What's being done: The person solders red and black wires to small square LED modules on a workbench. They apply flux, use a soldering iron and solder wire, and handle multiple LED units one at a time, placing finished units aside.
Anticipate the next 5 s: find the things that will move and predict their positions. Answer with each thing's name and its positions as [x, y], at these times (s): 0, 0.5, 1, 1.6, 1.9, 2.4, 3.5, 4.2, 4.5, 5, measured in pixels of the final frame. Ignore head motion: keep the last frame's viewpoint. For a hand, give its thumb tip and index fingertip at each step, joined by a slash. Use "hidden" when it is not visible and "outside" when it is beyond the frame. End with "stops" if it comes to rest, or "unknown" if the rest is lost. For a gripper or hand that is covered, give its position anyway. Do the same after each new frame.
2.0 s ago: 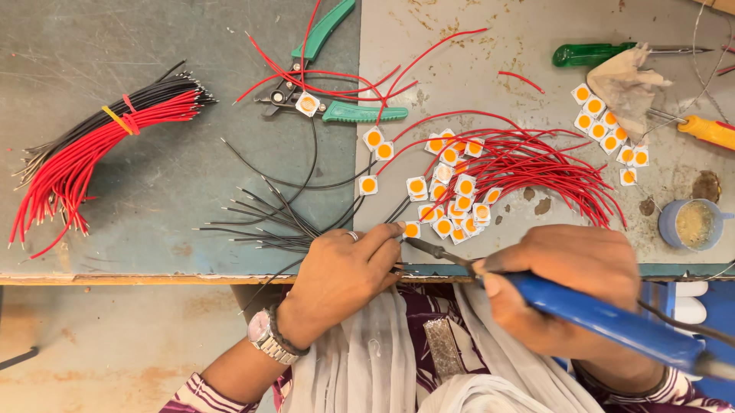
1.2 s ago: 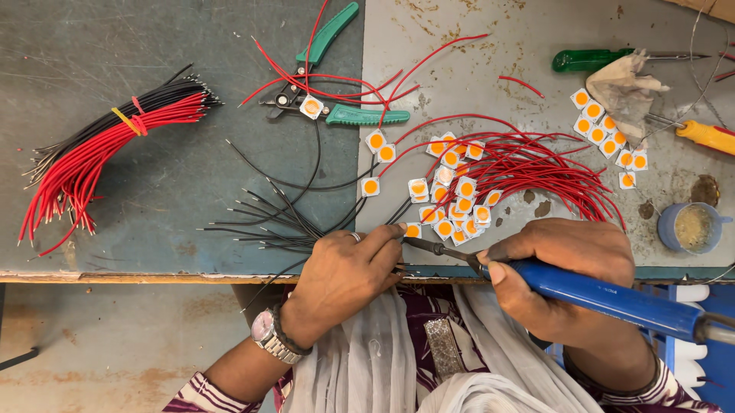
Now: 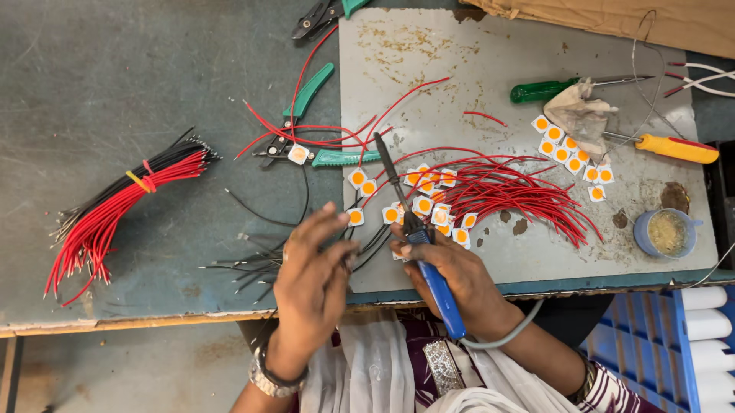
blue soldering iron: [425, 259] [435, 248] [435, 254] [477, 259] [565, 266] [530, 279] [522, 269] [453, 241] [425, 238] [435, 240]
loose bunch of black wires: [270, 264] [291, 267] [299, 267] [295, 268] [296, 268] [297, 267] [296, 266] [278, 272] [290, 272] [297, 268]
square white and orange LED module: hidden hidden [403, 249] [402, 247] [402, 247] [402, 247] [402, 247] [388, 215] [387, 223] [387, 223]
left hand: [346, 261]/[353, 245] [386, 289]/[382, 274] [390, 293]/[383, 284] [394, 286]/[383, 273] [395, 288]/[383, 275] [397, 288]/[382, 275] [400, 285]/[385, 273] [357, 252]/[356, 239] [368, 276]/[371, 258] [395, 288]/[384, 275]
right hand: [409, 267]/[408, 247] [413, 265]/[420, 244] [416, 263]/[420, 246] [453, 265]/[458, 240] [555, 273]/[553, 247] [486, 270]/[491, 260] [476, 265]/[482, 256] [432, 261]/[434, 242] [407, 259]/[409, 239] [416, 258]/[417, 238]

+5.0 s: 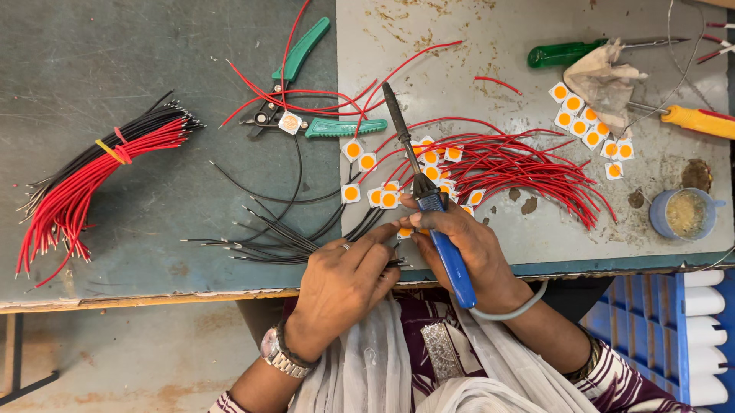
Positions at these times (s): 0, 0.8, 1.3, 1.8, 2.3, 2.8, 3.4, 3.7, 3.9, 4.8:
blue soldering iron: [436, 220] [576, 279] [543, 292] [563, 286] [539, 291] [576, 282] [441, 237] [427, 231] [434, 228] [444, 232]
loose bunch of black wires: [292, 248] [292, 246] [291, 247] [292, 250] [292, 251] [293, 250] [281, 254] [274, 260] [291, 256] [290, 250]
square white and orange LED module: [404, 231] [401, 232] [401, 232] [401, 232] [401, 232] [401, 232] [395, 210] [396, 198] [398, 212] [398, 212]
left hand: [393, 269]/[383, 255] [395, 260]/[387, 250] [391, 258]/[385, 251] [390, 258]/[386, 252] [391, 259]/[386, 253] [393, 258]/[387, 251] [378, 241]/[367, 228] [354, 234]/[353, 221] [374, 262]/[379, 243] [387, 272]/[381, 266]
right hand: [417, 238]/[418, 218] [532, 267]/[532, 258] [485, 281]/[493, 277] [500, 277]/[505, 272] [479, 284]/[489, 277] [513, 274]/[514, 264] [434, 253]/[423, 235] [415, 252]/[410, 235] [411, 245]/[418, 225] [416, 249]/[426, 227]

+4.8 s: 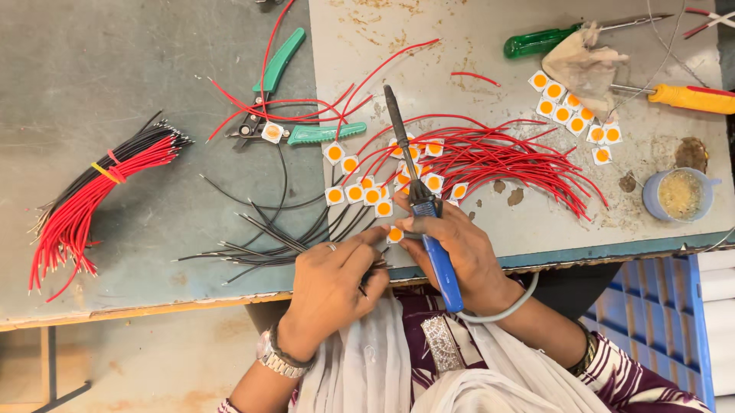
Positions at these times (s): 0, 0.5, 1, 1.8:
blue soldering iron: [430, 224] [495, 225] [562, 271] [520, 297]
left hand: [379, 267]/[371, 261] [383, 260]/[379, 251] stops
right hand: [405, 243]/[409, 220] [476, 237]/[481, 203] [522, 261]/[525, 250] [465, 284]/[473, 275]

